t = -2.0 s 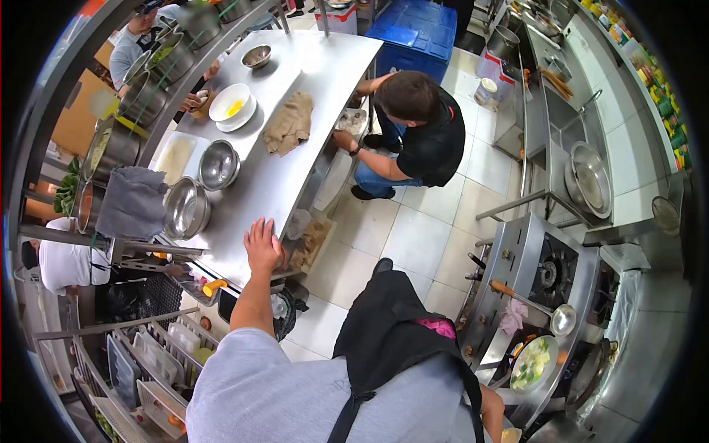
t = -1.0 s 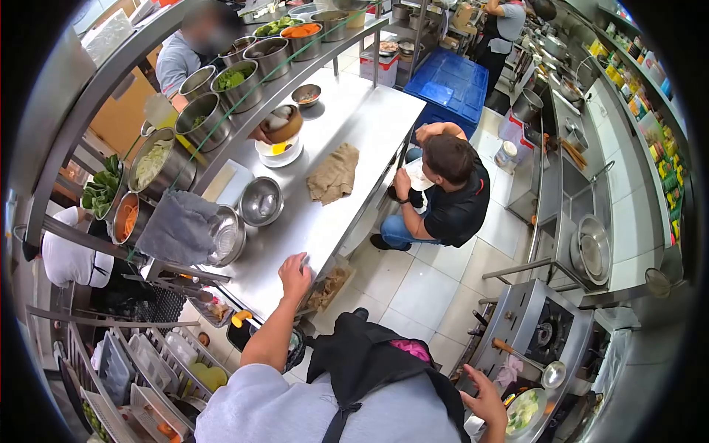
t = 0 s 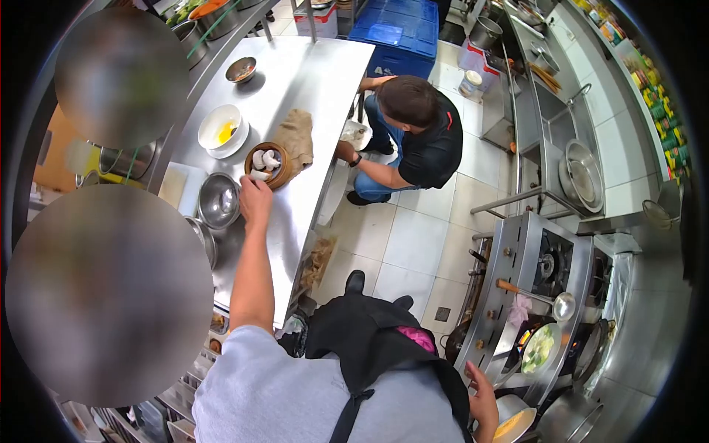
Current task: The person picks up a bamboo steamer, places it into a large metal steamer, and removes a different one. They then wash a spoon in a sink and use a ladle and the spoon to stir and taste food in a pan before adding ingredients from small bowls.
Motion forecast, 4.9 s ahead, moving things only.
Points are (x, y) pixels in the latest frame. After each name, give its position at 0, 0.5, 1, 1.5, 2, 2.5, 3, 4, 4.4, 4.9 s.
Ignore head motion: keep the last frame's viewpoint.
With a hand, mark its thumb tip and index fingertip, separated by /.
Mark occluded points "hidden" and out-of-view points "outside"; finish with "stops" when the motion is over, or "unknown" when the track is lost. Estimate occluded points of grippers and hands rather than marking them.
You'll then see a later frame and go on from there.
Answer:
bamboo steamer basket of white dumplings: (268, 165) (274, 164) (363, 274) (458, 381) (509, 435) outside (466, 440) (444, 395) (440, 394) (465, 399)
metal tongs: hidden hidden hidden hidden hidden hidden hidden (123, 320) (130, 338) (281, 391)
left hand: (260, 179)/(252, 178) (256, 158)/(253, 159) (267, 142)/(265, 141) unknown
right hand: (456, 390)/(472, 364) (439, 409)/(455, 389) (455, 423)/(467, 408) unknown

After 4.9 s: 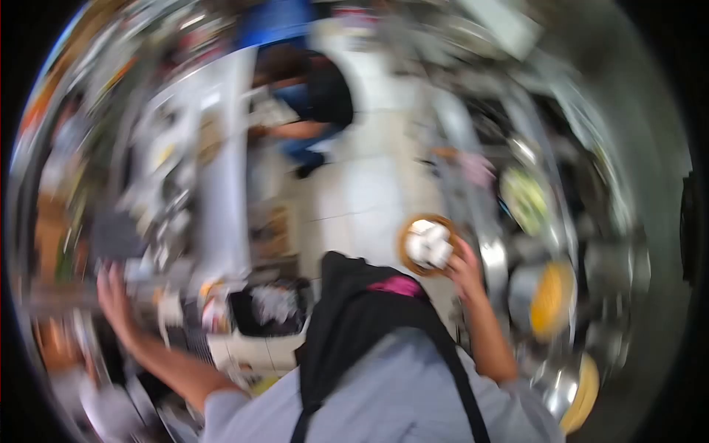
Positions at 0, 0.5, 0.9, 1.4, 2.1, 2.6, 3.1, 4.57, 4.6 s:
bamboo steamer basket of white dumplings: (429, 245) (488, 322) (503, 350) stops
domed metal steamer lid: (562, 390) (562, 390) (562, 390) (562, 390) (562, 390) (561, 397) (571, 417) (576, 419) (577, 417)
yellow cloth: (583, 393) (583, 393) (583, 393) (583, 393) (583, 393) (587, 401) (587, 438) stops
metal tongs: (207, 274) (384, 215) (478, 278) (568, 347) (579, 340) (584, 368) (593, 385) (599, 397) (598, 400)
bamboo steamer basket with dish of beige food: hidden hidden hidden hidden hidden hidden (574, 392) (584, 403) (583, 405)
left hand: (119, 270)/(117, 267) (393, 201)/(385, 203) (489, 253)/(481, 251) (549, 343)/(559, 337) (550, 351)/(558, 332) (573, 360)/(570, 348) (590, 371)/(595, 361) (601, 385)/(607, 376) (599, 388)/(606, 379)
right hand: (448, 256)/(452, 238) (486, 339)/(494, 335) (497, 361)/(498, 364) (508, 363)/(499, 355) (586, 382)/(591, 375) (591, 419)/(591, 420) outside stops

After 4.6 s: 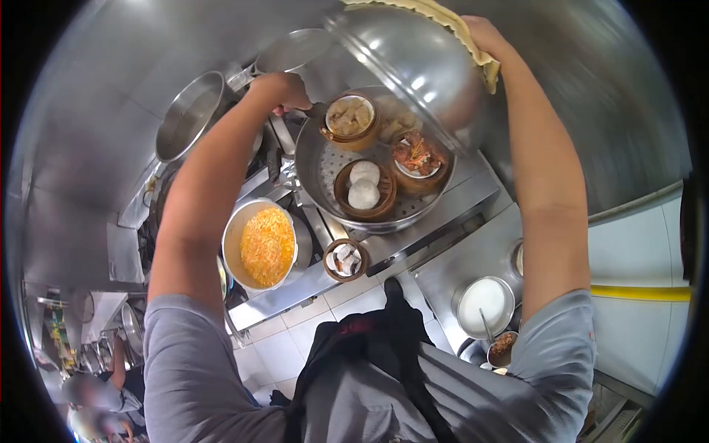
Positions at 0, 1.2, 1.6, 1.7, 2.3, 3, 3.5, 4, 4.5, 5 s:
bamboo steamer basket of white dumplings: (346, 260) (346, 260) (346, 260) (346, 260) (345, 260) (299, 262) (325, 137) (344, 148) stops
domed metal steamer lid: (412, 66) (410, 67) (418, 66) (429, 76) (428, 82) (411, 74) (404, 69) stops
yellow cloth: (445, 20) (430, 13) (479, 52) (481, 63) (478, 58) (473, 49) (434, 20) (425, 14) stops
metal tongs: (314, 111) (354, 99) (310, 109) (286, 158) (328, 256) (261, 238) (292, 122) (319, 133) (336, 116) (354, 98)
bamboo steamer basket with dish of beige food: (350, 121) (385, 113) (385, 115) stops
left hand: (309, 108)/(288, 110) (348, 95)/(340, 86) (304, 120)/(287, 115) (284, 167)/(267, 161) (322, 246)/(320, 245) (249, 238)/(230, 225) (278, 117)/(263, 112) (310, 133)/(301, 128) (349, 87)/(331, 84) (349, 87)/(334, 86)
right hand: (456, 23)/(453, 26) (448, 20)/(450, 27) (442, 20)/(440, 28) (434, 22)/(436, 31) (431, 20)/(441, 29) (439, 20)/(445, 30) (444, 19)/(443, 26) (448, 18)/(446, 25) (443, 15)/(443, 25) (445, 14)/(449, 25)

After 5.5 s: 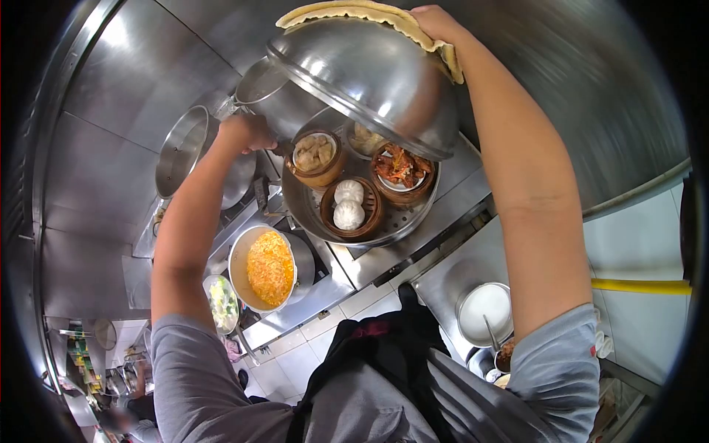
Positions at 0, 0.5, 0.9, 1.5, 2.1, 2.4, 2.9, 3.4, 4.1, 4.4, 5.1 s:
domed metal steamer lid: (369, 80) (367, 84) (358, 104) (345, 191) hidden hidden hidden hidden hidden hidden (343, 195)
yellow cloth: (382, 17) (377, 21) (358, 34) (297, 163) hidden hidden hidden hidden hidden hidden (302, 166)
metal tongs: (281, 147) (290, 155) (274, 161) (226, 383) outside hidden outside outside outside hidden hidden
left hand: (274, 146)/(256, 148) (280, 155)/(270, 154) (270, 166)/(257, 161) (225, 401)/(232, 407) outside unknown
right hand: (391, 16)/(399, 28) (393, 13)/(399, 28) (376, 21)/(391, 29) (312, 127)/(325, 103) (325, 409)/(319, 409) (327, 401)/(324, 395) (306, 381)/(307, 377) (305, 399)/(308, 395) (319, 408)/(323, 405) (345, 371)/(346, 371) (328, 384)/(333, 383)

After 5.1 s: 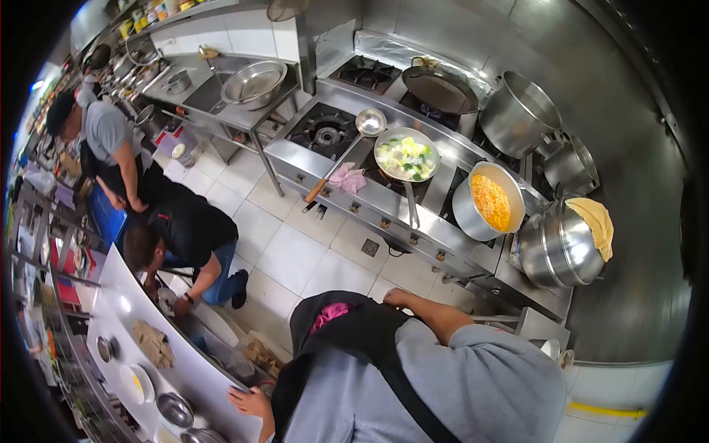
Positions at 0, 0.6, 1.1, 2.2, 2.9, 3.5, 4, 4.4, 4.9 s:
metal ladle with wooden handle: (343, 156) (343, 156) (343, 156) (350, 137) (389, 155) (380, 168) (372, 160) (384, 172) (390, 156)
left hand: (249, 393)/(228, 389) (255, 389)/(231, 389) (236, 377)/(228, 378) (336, 169)/(338, 168) (378, 174)/(373, 167) (343, 181)/(352, 169) (361, 184)/(359, 174) (377, 182)/(382, 184) (383, 173)/(382, 175)
right hand: (385, 303)/(384, 306) (395, 303)/(396, 305) (392, 292)/(392, 295) (417, 346)/(413, 345) (429, 292)/(426, 295) (422, 320)/(419, 320) (432, 308)/(429, 308) (428, 314)/(427, 314) (428, 308)/(426, 309)

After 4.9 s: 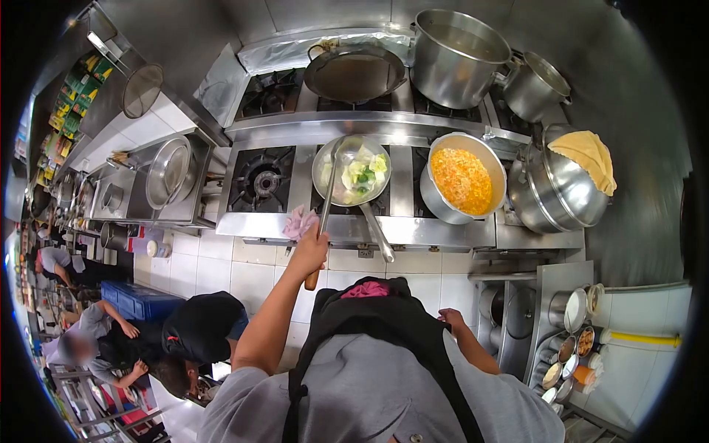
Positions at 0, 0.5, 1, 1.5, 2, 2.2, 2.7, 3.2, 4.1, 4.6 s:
metal ladle with wooden handle: (328, 199) (341, 205) (317, 209) (332, 212) (334, 213) (336, 215) (329, 201) (341, 211) (342, 220) (314, 205)
left hand: (328, 235)/(329, 234) (331, 231)/(335, 234) (314, 252)/(314, 243) (327, 254)/(320, 237) (330, 238)/(334, 240) (329, 231)/(334, 233) (331, 233)/(329, 229) (332, 235)/(338, 237) (337, 261)/(330, 242) (312, 248)/(304, 227)

